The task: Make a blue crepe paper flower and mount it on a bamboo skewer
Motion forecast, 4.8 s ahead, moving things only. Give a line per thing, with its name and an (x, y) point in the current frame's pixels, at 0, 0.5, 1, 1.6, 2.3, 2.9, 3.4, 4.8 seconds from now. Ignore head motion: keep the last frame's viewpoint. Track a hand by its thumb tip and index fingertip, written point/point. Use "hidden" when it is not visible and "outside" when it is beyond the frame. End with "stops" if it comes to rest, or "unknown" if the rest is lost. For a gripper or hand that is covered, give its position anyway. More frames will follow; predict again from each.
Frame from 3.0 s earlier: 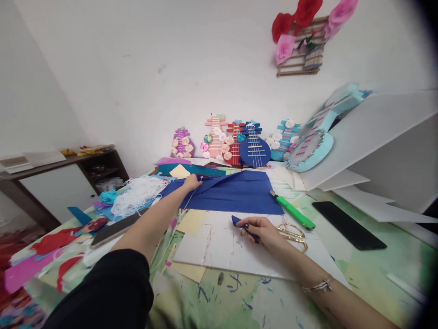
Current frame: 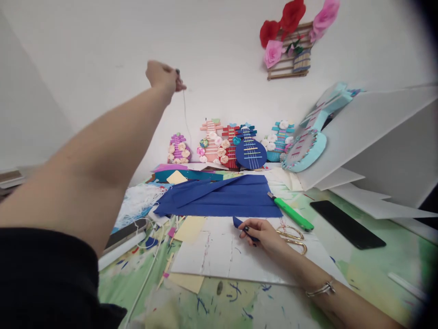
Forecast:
small folded blue crepe paper: (244, 228) (267, 214) (258, 224) (240, 231) (247, 213) (249, 225) (250, 230) (244, 229)
short white string: (185, 111) (239, 190) (249, 195) (252, 236) (245, 219) (252, 219) (249, 224) (242, 218)
left hand: (179, 72)/(180, 77) (266, 158)/(258, 160) (243, 163)/(241, 167) (245, 202)/(260, 213) (243, 209)/(238, 218) (245, 215)/(243, 220) (248, 233)/(251, 237) (237, 210)/(236, 217)
right hand: (243, 230)/(241, 229) (262, 208)/(257, 206) (257, 221)/(251, 224) (251, 238)/(244, 236) (257, 218)/(256, 213) (264, 226)/(258, 217) (264, 231)/(254, 222) (245, 231)/(244, 233)

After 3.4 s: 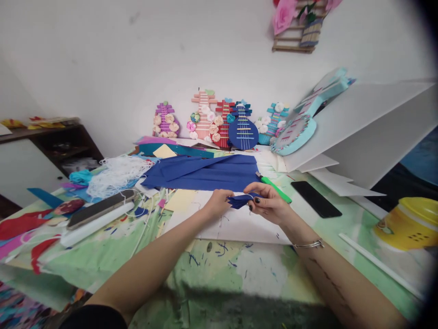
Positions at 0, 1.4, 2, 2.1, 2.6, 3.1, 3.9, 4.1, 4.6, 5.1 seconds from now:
small folded blue crepe paper: (240, 201) (234, 201) (233, 188) (231, 188) (236, 191) (236, 190) (238, 192) (238, 192) (239, 188) (239, 192)
left hand: (237, 204)/(239, 208) (228, 184)/(227, 190) (238, 189)/(233, 189) (237, 189)/(236, 188) (235, 187)/(232, 192) (236, 184)/(235, 186) (235, 191)/(235, 191) (235, 191)/(236, 189) (239, 201)/(238, 207) (241, 192)/(238, 190)
right hand: (255, 200)/(246, 193) (235, 202)/(234, 204) (243, 196)/(235, 199) (243, 199)/(235, 203) (243, 193)/(239, 190) (244, 193)/(237, 194) (245, 195)/(241, 199) stops

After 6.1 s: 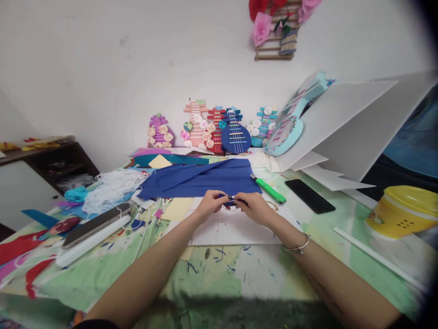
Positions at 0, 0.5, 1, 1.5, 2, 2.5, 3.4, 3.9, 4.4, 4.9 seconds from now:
small folded blue crepe paper: (230, 201) (228, 203) (232, 198) (233, 193) (233, 193) (234, 193) (234, 195) (233, 193) (235, 192) (225, 212)
short white string: (231, 197) (232, 197) (234, 197) (235, 190) (235, 189) (236, 189) (240, 193) (237, 194) (238, 193) (232, 211)
left hand: (233, 196)/(231, 202) (232, 196)/(230, 203) (236, 199)/(234, 199) (244, 213)/(239, 200) (240, 202)/(235, 202) (238, 198)/(234, 196) (237, 199)/(216, 205) (235, 195)/(233, 198) (235, 197)/(232, 199) (231, 206)/(230, 210)
right hand: (236, 201)/(234, 204) (236, 201)/(234, 203) (239, 199)/(235, 202) (236, 195)/(237, 201) (235, 194)/(236, 199) (234, 194)/(235, 202) (235, 194)/(238, 202) (235, 193)/(238, 195) (238, 191)/(240, 195) (229, 208)/(232, 212)

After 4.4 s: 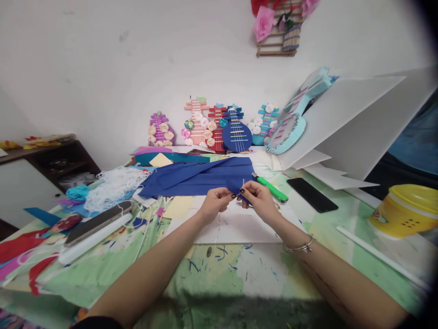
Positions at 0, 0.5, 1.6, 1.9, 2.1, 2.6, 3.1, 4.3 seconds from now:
small folded blue crepe paper: (237, 190) (227, 210) (240, 196) (240, 196) (241, 195) (241, 195) (229, 210) (232, 212)
short white string: (240, 191) (234, 209) (240, 194) (240, 194) (240, 194) (240, 197) (233, 206) (235, 206)
left hand: (237, 195)/(234, 198) (233, 205)/(232, 208) (238, 206)/(243, 206) (235, 204)/(240, 205) (235, 205)/(241, 205) (237, 204)/(241, 206) (235, 205)/(232, 209) (235, 207)/(236, 208)
right hand: (240, 189)/(242, 194) (231, 207)/(234, 210) (240, 191)/(242, 193) (241, 191)/(242, 191) (241, 191)/(242, 191) (241, 192)/(243, 190) (235, 209)/(235, 206) (238, 208)/(236, 206)

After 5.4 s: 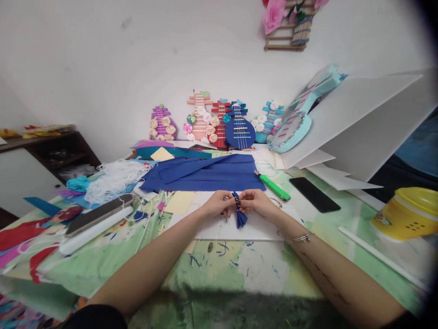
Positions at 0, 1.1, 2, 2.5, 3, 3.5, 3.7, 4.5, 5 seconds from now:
small folded blue crepe paper: (239, 211) (234, 212) (233, 206) (238, 203) (241, 202) (240, 200) (238, 203) (237, 201) (230, 202)
short white string: (237, 203) (235, 204) (235, 199) (234, 194) (238, 194) (236, 197) (237, 199) (233, 198) (229, 193)
left hand: (242, 198)/(234, 204) (243, 200)/(235, 202) (235, 203)/(234, 203) (233, 198)/(236, 192) (238, 195)/(237, 193) (232, 197)/(230, 197) (232, 201)/(231, 203) (225, 204)/(227, 202) (215, 190)/(218, 182)
right hand: (237, 204)/(239, 201) (239, 204)/(238, 201) (237, 202)/(239, 200) (242, 195)/(238, 196) (243, 193)/(239, 195) (240, 198)/(243, 197) (241, 200)/(244, 199) (241, 207)/(236, 196) (245, 203)/(239, 195)

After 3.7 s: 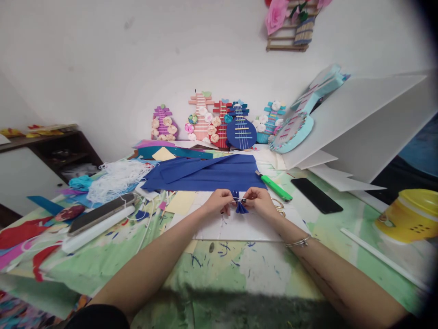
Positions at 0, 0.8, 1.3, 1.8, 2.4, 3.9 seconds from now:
short white string: (239, 199) (234, 198) (230, 193) (237, 198) (241, 199) (238, 202)
left hand: (233, 201)/(233, 203) (226, 205)/(228, 202) (216, 190)/(219, 183) (235, 203)/(238, 197) (235, 205)/(241, 203) (236, 206)/(237, 203)
right hand: (243, 201)/(246, 200) (242, 208)/(237, 197) (246, 203)/(240, 195) (244, 205)/(240, 200) (250, 202)/(244, 200) (245, 203)/(242, 204)

